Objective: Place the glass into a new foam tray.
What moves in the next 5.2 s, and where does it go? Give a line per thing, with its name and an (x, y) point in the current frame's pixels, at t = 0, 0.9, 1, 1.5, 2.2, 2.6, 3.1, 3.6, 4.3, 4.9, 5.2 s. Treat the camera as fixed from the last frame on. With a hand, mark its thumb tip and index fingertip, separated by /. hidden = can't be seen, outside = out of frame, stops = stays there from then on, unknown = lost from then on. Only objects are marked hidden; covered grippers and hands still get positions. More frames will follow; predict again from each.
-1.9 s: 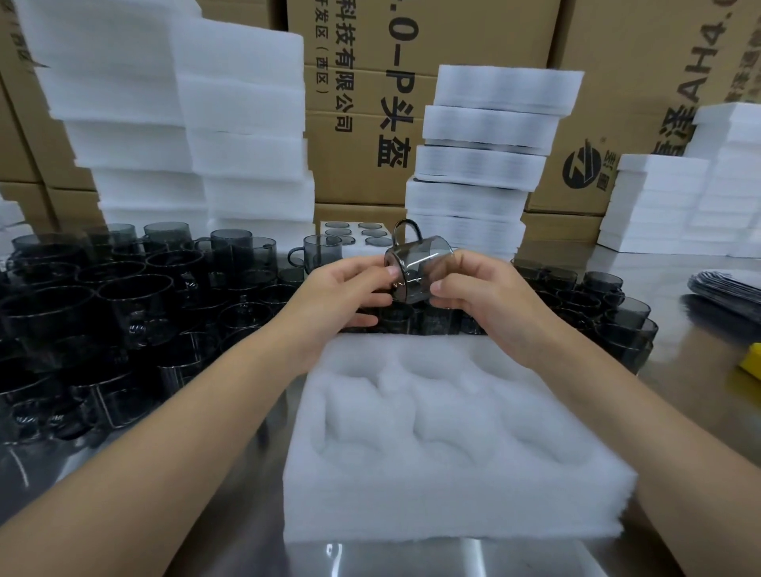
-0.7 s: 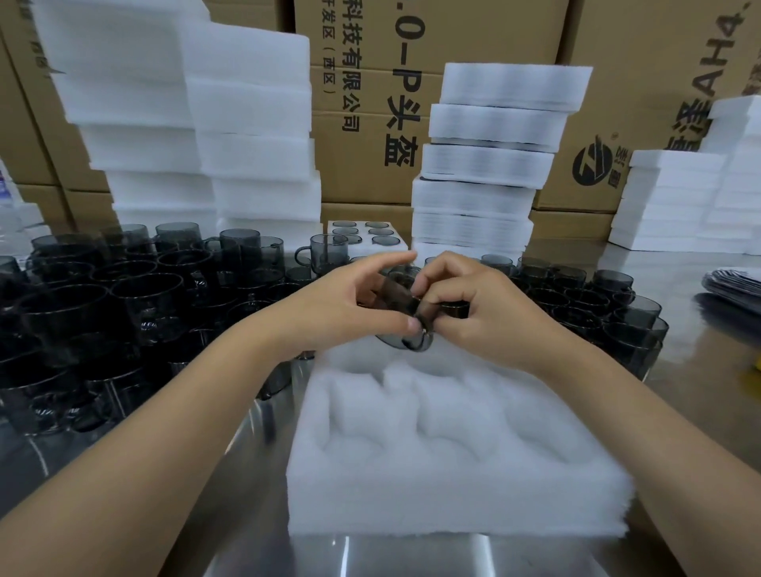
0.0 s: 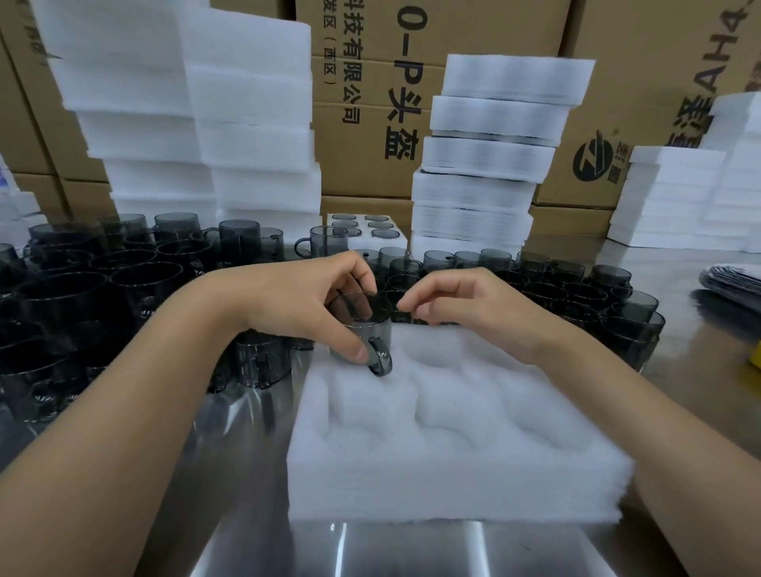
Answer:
smoky glass cup with handle: (364, 335) (355, 345) (357, 345) (364, 343) (372, 340) (367, 340) (382, 343) stops
smoky glass cup with handle: hidden hidden hidden hidden (566, 346) (515, 267) (441, 272) (428, 266) (420, 307) (435, 278) (438, 313)
left hand: (367, 362)/(378, 295) (370, 354)/(372, 321) (366, 359)/(372, 327) (382, 354)/(391, 331) (386, 376)/(422, 328) (386, 366)/(406, 319) (429, 320)/(407, 272) (431, 305)/(431, 247) (413, 296)/(439, 273) (426, 261)/(438, 266) (419, 262)/(416, 259)
right hand: (417, 316)/(399, 314) (379, 333)/(364, 323) (380, 338)/(358, 317) (392, 328)/(374, 320) (562, 331)/(579, 328) (526, 241)/(521, 256) (457, 250)/(460, 264) (445, 260)/(430, 260) (446, 272)/(418, 265) (431, 258)/(438, 259) (430, 282)/(431, 293)

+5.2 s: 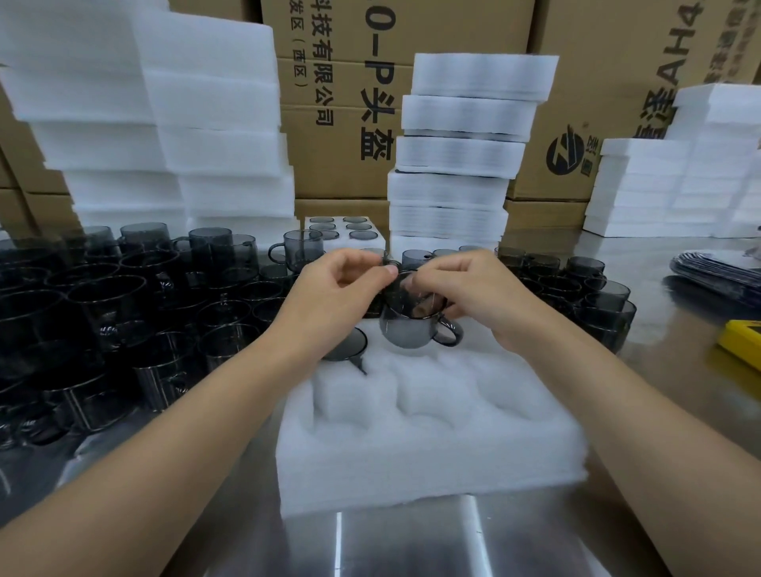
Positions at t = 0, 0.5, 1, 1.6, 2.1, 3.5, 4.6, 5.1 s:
smoky glass cup with handle: (411, 314) (410, 323) (409, 331) (412, 334) (412, 336) (409, 342) stops
smoky glass cup with handle: hidden hidden hidden hidden hidden hidden (540, 313) (419, 266)
left hand: (390, 263)/(387, 260) (410, 296)/(399, 315) (415, 309)/(393, 331) (413, 306)/(397, 327) (414, 310)/(406, 326) (408, 346)/(408, 315) (410, 347)/(407, 313) (401, 330)/(400, 301)
right hand: (402, 283)/(403, 294) (407, 294)/(405, 305) (399, 302)/(403, 315) (395, 311)/(430, 322) (394, 297)/(461, 323) (424, 279)/(455, 309) (547, 278)/(539, 282) (431, 263)/(444, 264)

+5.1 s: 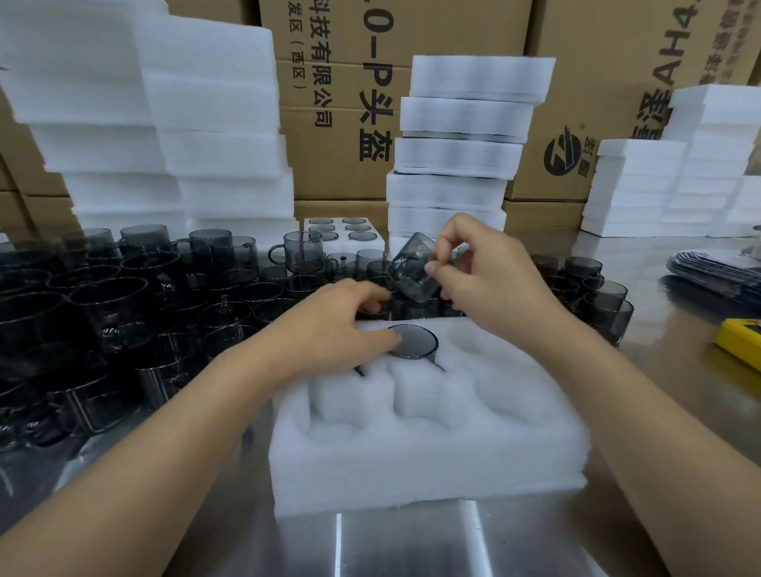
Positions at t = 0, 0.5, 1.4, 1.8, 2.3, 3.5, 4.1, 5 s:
smoky glass cup with handle: (419, 267) (397, 257) (398, 266) (477, 288) (476, 324) (470, 342) stops
left hand: (401, 331)/(400, 301) (388, 256)/(397, 270) (417, 299)/(401, 266) (404, 289)/(410, 272) (405, 291)/(413, 278) (410, 298)/(416, 288) (382, 283)/(393, 278) (387, 289)/(401, 284)
right hand: (431, 263)/(444, 264) (416, 284)/(421, 274) (395, 294)/(399, 234) (456, 272)/(444, 260) (468, 337)/(433, 310) (408, 296)/(397, 312) (399, 318)/(431, 343) (537, 320)/(547, 329)

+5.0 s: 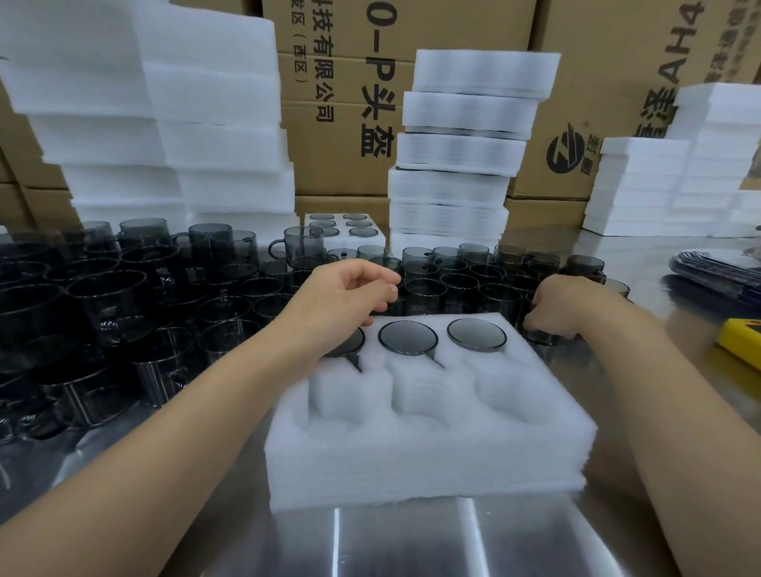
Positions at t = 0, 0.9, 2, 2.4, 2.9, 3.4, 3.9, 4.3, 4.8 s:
smoky glass cup with handle: (543, 331) (520, 245) (400, 268) (397, 272) (398, 270) (391, 280) (365, 305) (349, 347) (329, 381)
left hand: (389, 284)/(403, 279) (394, 288)/(406, 281) (394, 264)/(403, 279) (386, 260)/(402, 271) (386, 249)/(377, 255) (364, 251)/(394, 266) (372, 246)/(397, 258) (345, 224)/(371, 243) (322, 354)/(361, 291)
right hand: (539, 318)/(549, 327) (517, 261)/(526, 264) (403, 297)/(396, 237) (417, 298)/(393, 225) (394, 290)/(403, 222) (439, 252)/(412, 223) (402, 328)/(375, 282) (346, 365)/(381, 351) (303, 431)/(318, 359)

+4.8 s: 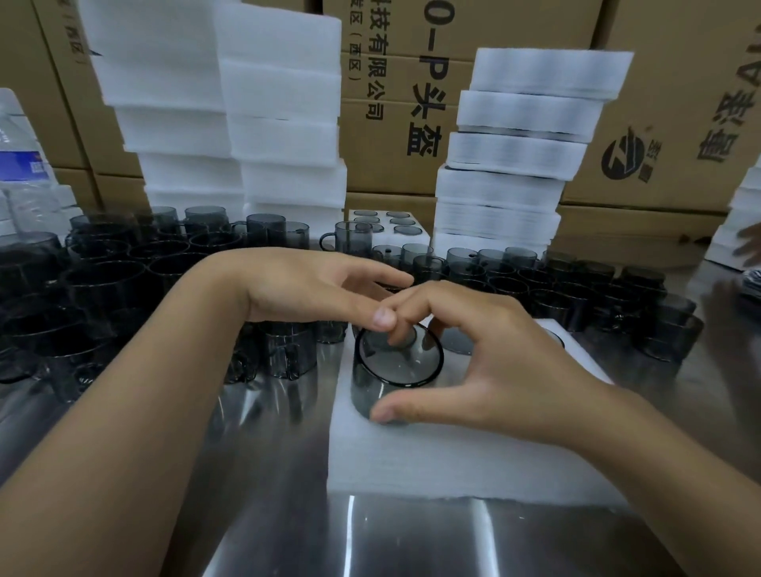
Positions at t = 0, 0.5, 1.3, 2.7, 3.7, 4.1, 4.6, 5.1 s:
smoky glass cup with handle: (395, 370) (391, 383) (391, 392) stops
left hand: (394, 342)/(416, 287) (369, 396)/(430, 332) (377, 418)/(431, 321) (517, 341)/(506, 321) (435, 240)/(451, 259) (440, 265)/(451, 250) (425, 272)/(449, 252) (424, 250)/(449, 260)
right hand: (370, 416)/(386, 348) (364, 443)/(364, 349) (377, 372)/(390, 306) (546, 319)/(548, 315) (459, 299)/(455, 278) (449, 318)/(451, 231) (452, 316)/(458, 225) (449, 299)/(471, 217)

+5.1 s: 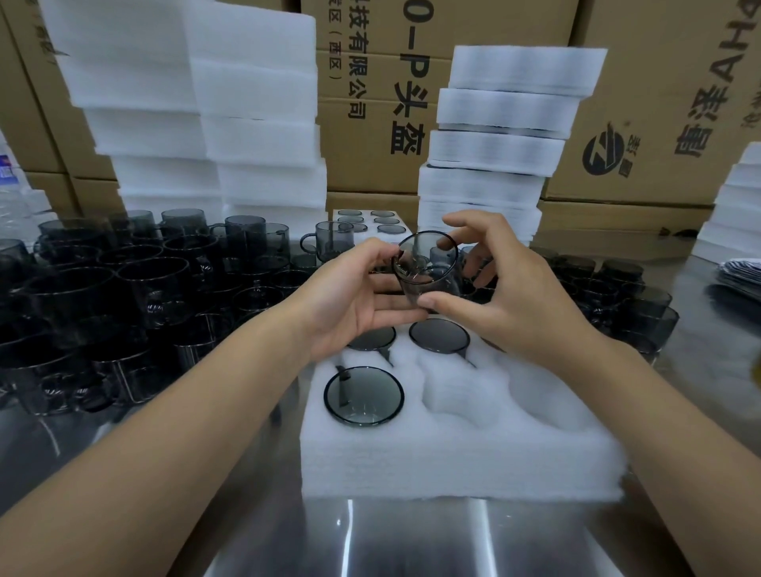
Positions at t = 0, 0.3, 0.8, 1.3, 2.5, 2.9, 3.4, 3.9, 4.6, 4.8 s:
smoky glass cup with handle: (428, 269) (441, 265) (451, 274) (463, 362) (461, 396) (460, 397) (432, 404) stops
smoky glass cup with handle: hidden hidden hidden hidden hidden hidden hidden (552, 313) (452, 246) (422, 261)
white six-hole foam tray: (460, 402) (460, 402) (460, 402) (460, 402) (460, 402) (460, 402) (457, 405) (444, 409) (431, 411) (431, 411)
left hand: (399, 249)/(425, 258) (390, 241)/(417, 257) (404, 240)/(426, 257) (441, 263)/(449, 285) (434, 401)/(448, 309) (431, 398)/(456, 316) (451, 371)/(454, 319) (436, 375)/(446, 327) (432, 246)/(420, 245) (406, 229)/(424, 250)
right hand: (423, 298)/(444, 215) (441, 287)/(443, 206) (449, 304)/(445, 240) (469, 390)/(440, 329) (466, 387)/(433, 306) (511, 257)/(512, 263) (557, 302)/(543, 282) (537, 310)/(548, 300) (454, 270)/(471, 261) (437, 293)/(444, 282)

